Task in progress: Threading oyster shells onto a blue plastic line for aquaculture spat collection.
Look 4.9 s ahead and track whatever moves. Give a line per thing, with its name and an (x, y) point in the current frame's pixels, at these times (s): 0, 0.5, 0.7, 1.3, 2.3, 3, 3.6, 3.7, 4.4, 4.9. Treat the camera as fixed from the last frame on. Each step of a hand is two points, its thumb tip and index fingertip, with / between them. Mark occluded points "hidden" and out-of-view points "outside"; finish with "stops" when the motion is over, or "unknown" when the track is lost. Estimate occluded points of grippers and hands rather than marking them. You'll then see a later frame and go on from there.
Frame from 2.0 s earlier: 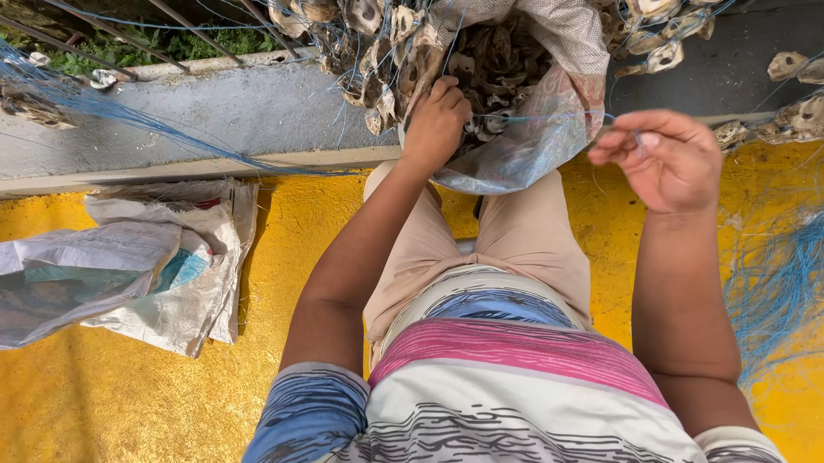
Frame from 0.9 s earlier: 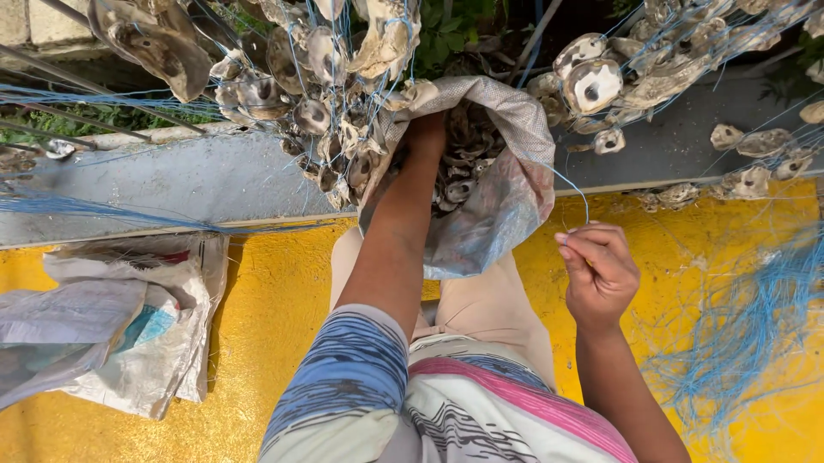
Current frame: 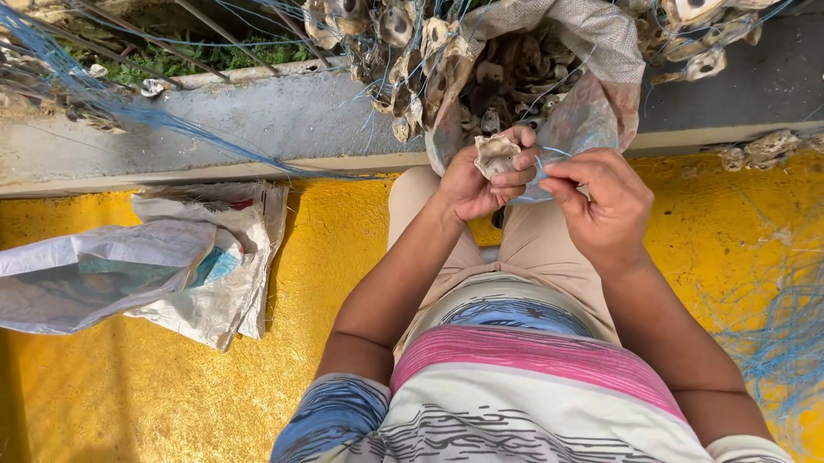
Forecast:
blue plastic line: (554, 150) (556, 153) (568, 133) (580, 132) (545, 173) (554, 105) (546, 98) (551, 97) (559, 125) (557, 70)
rough cream oyster shell: (496, 156) (508, 173) (524, 168) (513, 174) (504, 170) (536, 171) (533, 156) (530, 156) (531, 100) hidden
left hand: (503, 145)/(526, 143) (505, 145)/(520, 152) (519, 167)/(535, 142) (504, 165)/(521, 143) (514, 178)/(513, 147) (525, 167)/(539, 148) (545, 176)/(545, 146) (542, 173)/(540, 144) (522, 107)/(528, 74) (526, 111)/(536, 112)
right hand: (539, 180)/(554, 168) (531, 182)/(539, 174) (533, 174)/(541, 167) (531, 173)/(541, 165) (604, 158)/(602, 157) (548, 176)/(549, 148) (555, 176)/(554, 173) (550, 179)/(551, 175) (641, 154)/(633, 153) (575, 58)/(563, 61)

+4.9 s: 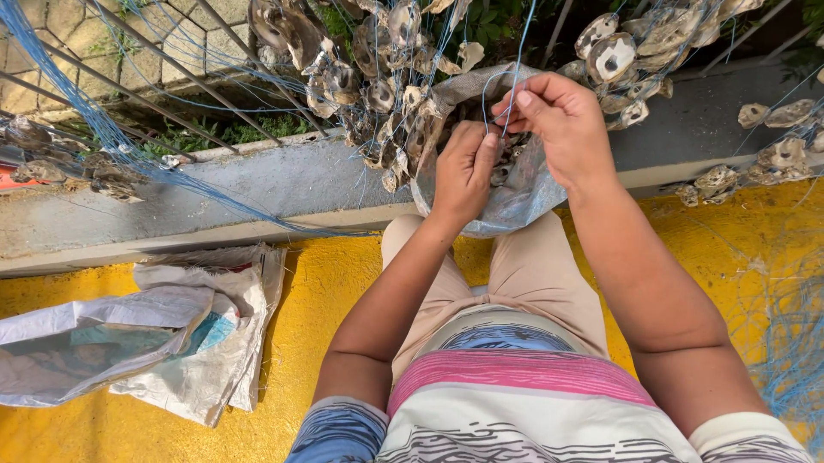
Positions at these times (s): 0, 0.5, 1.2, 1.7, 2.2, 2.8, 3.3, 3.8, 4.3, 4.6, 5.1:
blue plastic line: (510, 103) (515, 92) (510, 123) (523, 135) (506, 164) (491, 172) (507, 182) (532, 157) (617, 131) (621, 109) (617, 143)
rough cream oyster shell: hidden hidden (504, 81) (506, 88) (520, 114) hidden hidden hidden hidden (549, 25) (549, 25)
left hand: (490, 136)/(499, 137) (508, 112)/(503, 98) (504, 87)/(502, 82) (506, 86)/(503, 76) (530, 110)/(527, 97) (503, 94)/(495, 78) (469, 145)/(471, 144) (502, 139)/(505, 124) (490, 145)/(501, 137) (488, 145)/(490, 143) (465, 159)/(473, 148)
right hand: (522, 93)/(514, 96) (528, 83)/(520, 78) (519, 162)/(510, 153) (526, 207)/(513, 197) (500, 228)/(484, 205) (500, 232)/(490, 218) (561, 227)/(554, 214) (620, 175)/(614, 167) (662, 164)/(654, 156) (652, 158)/(660, 144) (650, 166)/(649, 160)

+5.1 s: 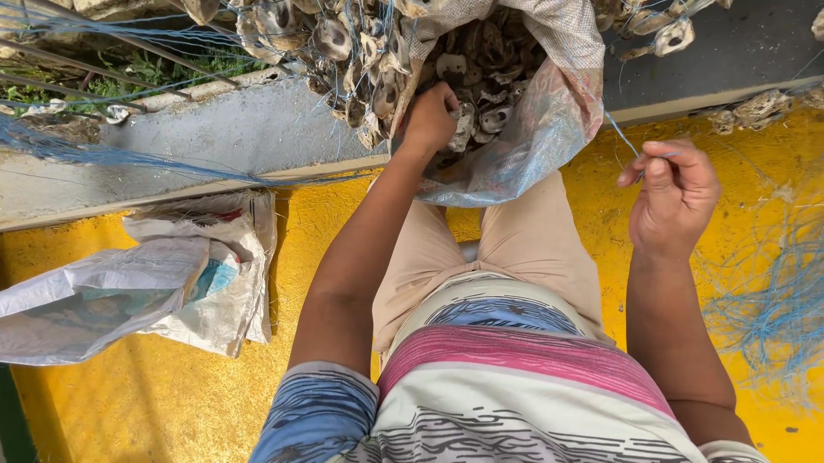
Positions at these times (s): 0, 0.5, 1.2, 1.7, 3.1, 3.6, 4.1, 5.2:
blue plastic line: (618, 129) (542, 133) (603, 163) (607, 126) (587, 127) (574, 133) (594, 137) (609, 128)
oval pale oyster shell: (461, 126) (460, 151) hidden hidden hidden hidden hidden hidden
small jagged oyster shell: hidden hidden hidden hidden (515, 89) (475, 119) (520, 114) hidden
left hand: (445, 122)/(453, 108) (452, 150)/(445, 130) (478, 106)/(478, 109) (480, 55)/(483, 43) (502, 78)/(510, 62) (472, 109)/(479, 105) (504, 100)/(509, 88) (506, 99)/(507, 96)
right hand: (655, 160)/(655, 153) (608, 174)/(613, 148) (648, 202)/(659, 188) (663, 191)/(672, 184) (628, 188)/(638, 176) (624, 203)/(633, 192) (621, 195)/(631, 183) (629, 177)/(639, 167)

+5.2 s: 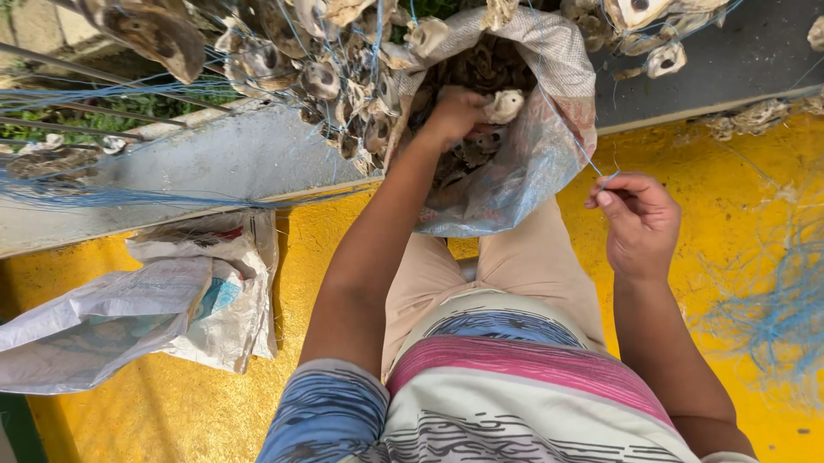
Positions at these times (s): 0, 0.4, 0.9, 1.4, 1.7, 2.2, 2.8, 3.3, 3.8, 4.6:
blue plastic line: (579, 145) (596, 131) (444, 167) (428, 179) (490, 150) (490, 233) (488, 209) (487, 160) (481, 166) (511, 166)
small white oyster shell: (505, 105) (477, 199) (457, 245) (460, 244) (451, 220) (462, 235) (450, 255) (453, 245) (457, 247) (469, 251)
left hand: (485, 110)/(486, 107) (484, 179)/(493, 173) (479, 208)/(483, 199) (478, 220)/(468, 211) (462, 192)/(455, 154) (483, 197)/(486, 184) (460, 204)/(466, 177) (485, 199)/(478, 206) (479, 194)/(477, 174) (490, 198)/(502, 184)
right hand: (601, 193)/(609, 183) (530, 184)/(525, 179) (492, 220)/(506, 187) (544, 218)/(547, 217) (553, 245)/(551, 240) (494, 248)/(497, 223) (500, 217)/(497, 215) (484, 185)/(494, 164) (496, 168)/(500, 156) (495, 222)/(490, 209)

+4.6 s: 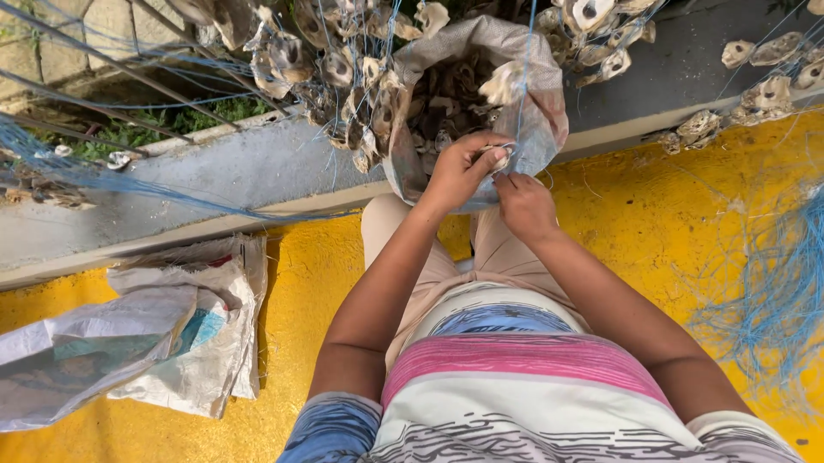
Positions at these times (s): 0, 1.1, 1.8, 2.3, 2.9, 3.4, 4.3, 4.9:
blue plastic line: (518, 129) (507, 129) (551, 135) (519, 102) (501, 103) (492, 104) (507, 104) (488, 122)
small white oyster shell: (497, 156) hidden (462, 55) stops
white oyster shell with dark spot: hidden hidden hidden (467, 131) (471, 166) (472, 167) (470, 173) (476, 186)
left hand: (503, 149)/(512, 141) (461, 67)/(461, 67) (477, 145)/(459, 138) (460, 122)/(458, 116) (471, 154)/(476, 140) (472, 157)/(477, 154) (469, 159)/(482, 155) (481, 182)/(479, 173)
right hand: (502, 190)/(498, 178) (570, 199)/(567, 182) (592, 142)/(589, 141) (583, 89)/(583, 73) (498, 156)/(497, 118) (492, 169)/(486, 142) (495, 164)/(492, 163) (493, 180)/(493, 170)

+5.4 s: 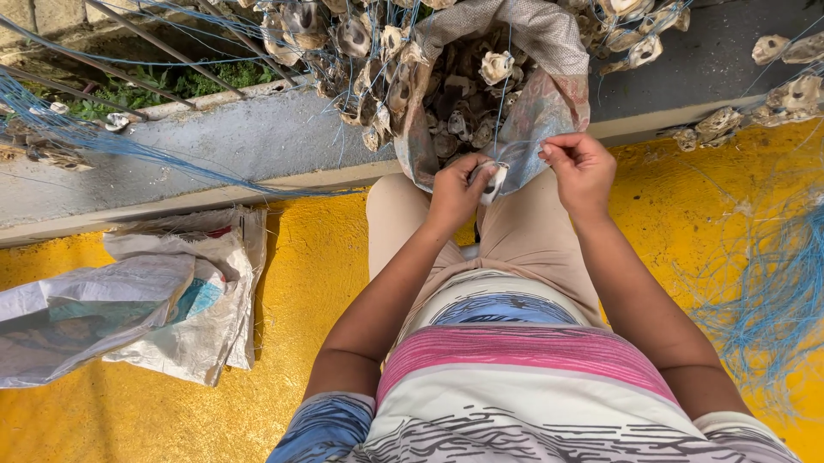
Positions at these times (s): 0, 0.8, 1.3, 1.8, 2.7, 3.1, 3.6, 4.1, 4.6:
blue plastic line: (498, 129) (502, 128) (506, 127) (513, 147) (465, 173) (467, 180) (470, 162) (460, 164) (474, 151)
white oyster shell with dark spot: (492, 181) (496, 190) (485, 174) (483, 189) (451, 230) (456, 229) (455, 221) (454, 230) (458, 231)
left hand: (495, 171)/(490, 161) (500, 181)/(498, 174) (481, 158)/(480, 154) (484, 175)/(486, 177) (457, 219)/(453, 210) (461, 217)/(460, 211) (456, 212)/(455, 204) (461, 215)/(460, 212) (465, 220)/(462, 212)
right hand: (549, 144)/(550, 140) (506, 154)/(509, 146) (503, 161)/(500, 156) (513, 184)/(513, 176) (470, 236)/(471, 232) (477, 230)/(477, 226) (483, 205)/(481, 206) (480, 196)/(476, 197) (458, 198)/(459, 189)

